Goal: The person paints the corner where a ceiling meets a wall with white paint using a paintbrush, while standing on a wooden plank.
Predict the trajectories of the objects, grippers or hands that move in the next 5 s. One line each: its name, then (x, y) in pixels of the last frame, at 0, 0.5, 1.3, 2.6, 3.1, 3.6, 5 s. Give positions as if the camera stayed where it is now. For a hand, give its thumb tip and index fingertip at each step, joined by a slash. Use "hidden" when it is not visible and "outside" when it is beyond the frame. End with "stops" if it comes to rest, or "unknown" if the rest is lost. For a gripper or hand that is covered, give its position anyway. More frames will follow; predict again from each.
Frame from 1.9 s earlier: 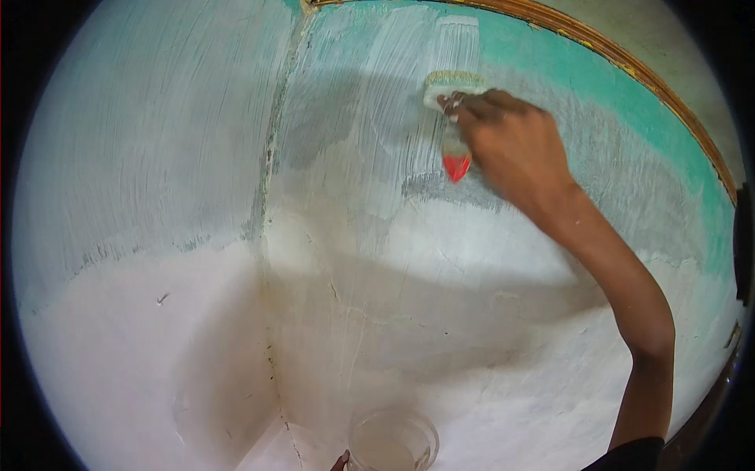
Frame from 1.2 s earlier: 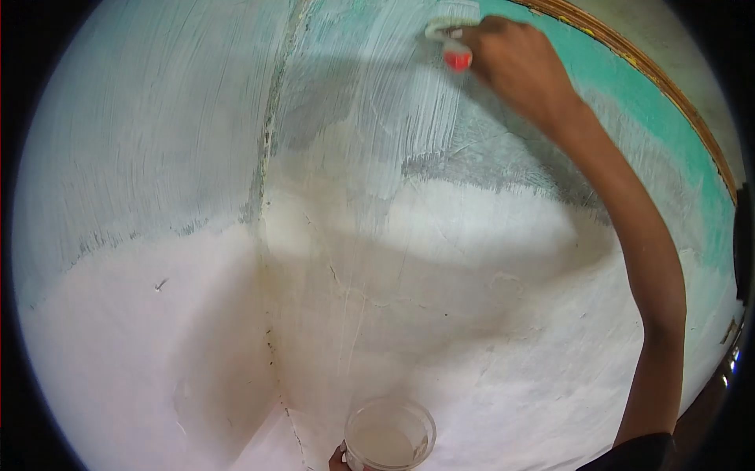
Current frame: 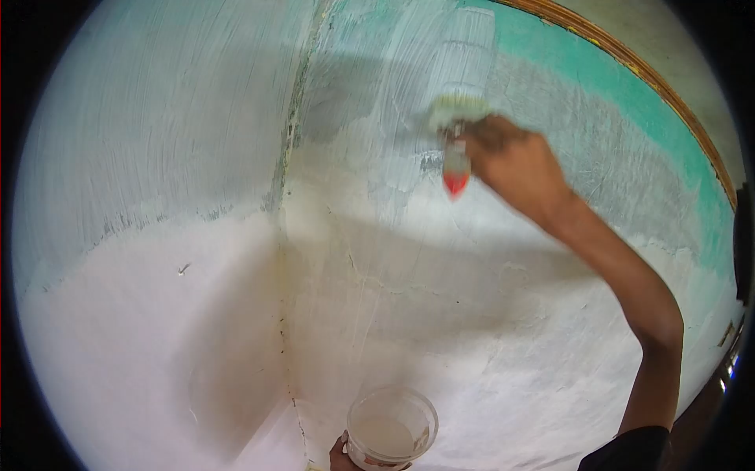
paintbrush with red-tipped handle: (457, 135) (446, 192) (432, 200) (519, 53) (505, 132) (535, 51) (487, 402)
right hand: (476, 155)/(460, 140) (466, 196)/(448, 184) (442, 204)/(439, 190) (518, 62)/(522, 46) (526, 148)/(506, 130) (536, 59)/(543, 48) (504, 405)/(502, 396)

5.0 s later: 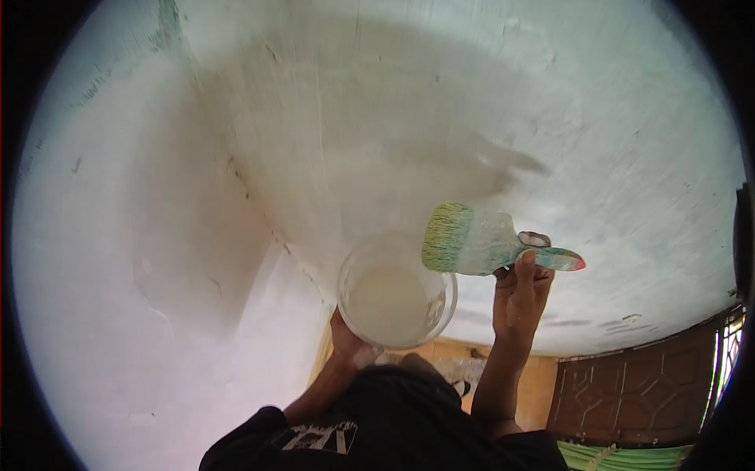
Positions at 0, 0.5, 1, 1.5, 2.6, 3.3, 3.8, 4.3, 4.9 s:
paintbrush with red-tipped handle: (495, 244) (470, 349) (465, 360) (469, 353) (461, 349) (460, 349) (469, 336) stops
clear plastic paint tub: (396, 292) (421, 326) (453, 333) (461, 332) (457, 328) stops
left hand: (348, 295)/(378, 283) (365, 314)/(391, 301) (390, 313)/(413, 295) (399, 311)/(422, 297) (391, 311)/(419, 295) (389, 313)/(413, 295) (390, 312)/(417, 297) (394, 311)/(418, 293) (393, 311)/(416, 291)
right hand: (521, 253)/(518, 236) (461, 362)/(454, 349) (476, 364)/(460, 360) (481, 356)/(466, 353) (470, 351)/(458, 349) (471, 353)/(457, 351) (477, 341)/(459, 337) stops

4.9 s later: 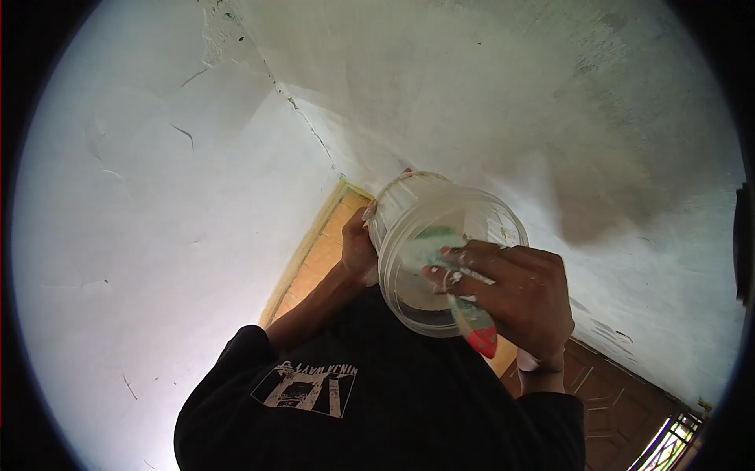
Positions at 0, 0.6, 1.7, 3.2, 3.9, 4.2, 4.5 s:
paintbrush with red-tipped handle: (455, 279) (446, 273) (524, 233) (522, 220) hidden hidden hidden
clear plastic paint tub: (446, 251) (448, 250) (444, 233) (426, 210) (385, 173) (379, 153) (383, 145)
left hand: (372, 199)/(413, 183) (377, 195)/(415, 177) (373, 192)/(410, 176) (357, 189)/(395, 180) (321, 158)/(371, 159) (314, 157)/(366, 161) (318, 152)/(368, 157)
right hand: (464, 288)/(441, 271) (457, 283)/(444, 263) (559, 246)/(556, 222) (557, 232)/(560, 208) unknown

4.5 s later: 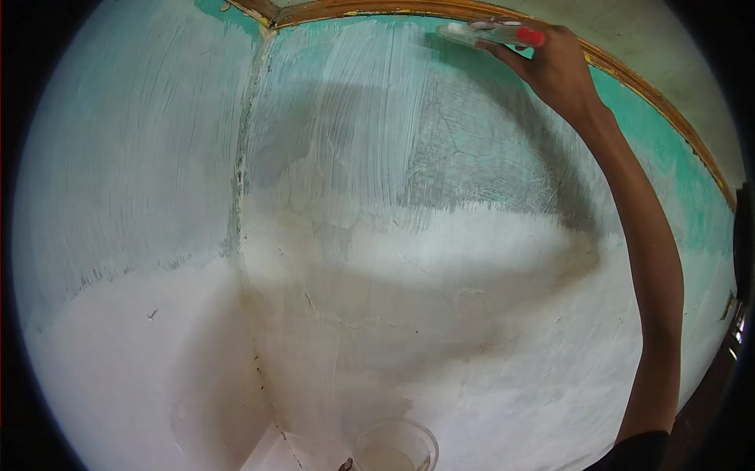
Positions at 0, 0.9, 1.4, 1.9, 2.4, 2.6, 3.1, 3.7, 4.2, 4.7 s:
paintbrush with red-tipped handle: (486, 34) (449, 27) (454, 22) (456, 28) (461, 35) (459, 96) (463, 103) (460, 57) (463, 84) (462, 94)
clear plastic paint tub: (395, 450) (388, 453) (392, 457) (390, 459) (394, 460) (396, 461) (395, 465) stops
right hand: (492, 46)/(497, 25) (463, 35)/(476, 28) (459, 36)/(472, 28) (461, 37)/(477, 29) (467, 44)/(480, 35) (468, 107)/(470, 90) (459, 114)/(479, 103) (465, 47)/(480, 36) (468, 98)/(477, 81) (465, 95)/(471, 77)

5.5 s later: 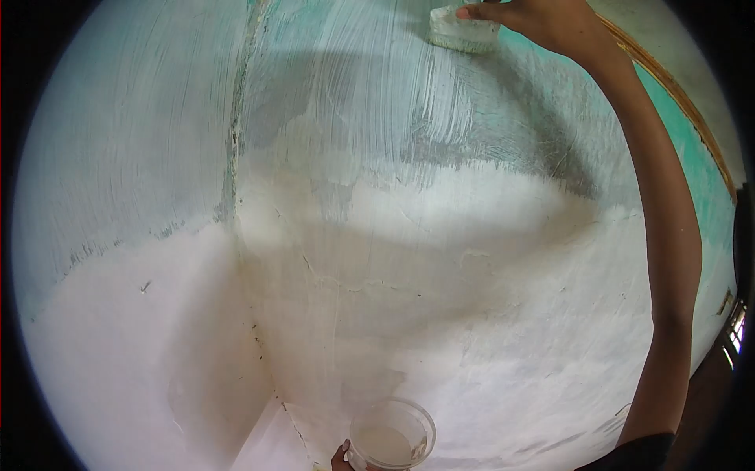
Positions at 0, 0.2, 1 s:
paintbrush with red-tipped handle: (468, 16) (476, 8) (471, 48)
right hand: (478, 6)/outside outside (472, 46)/(481, 32)

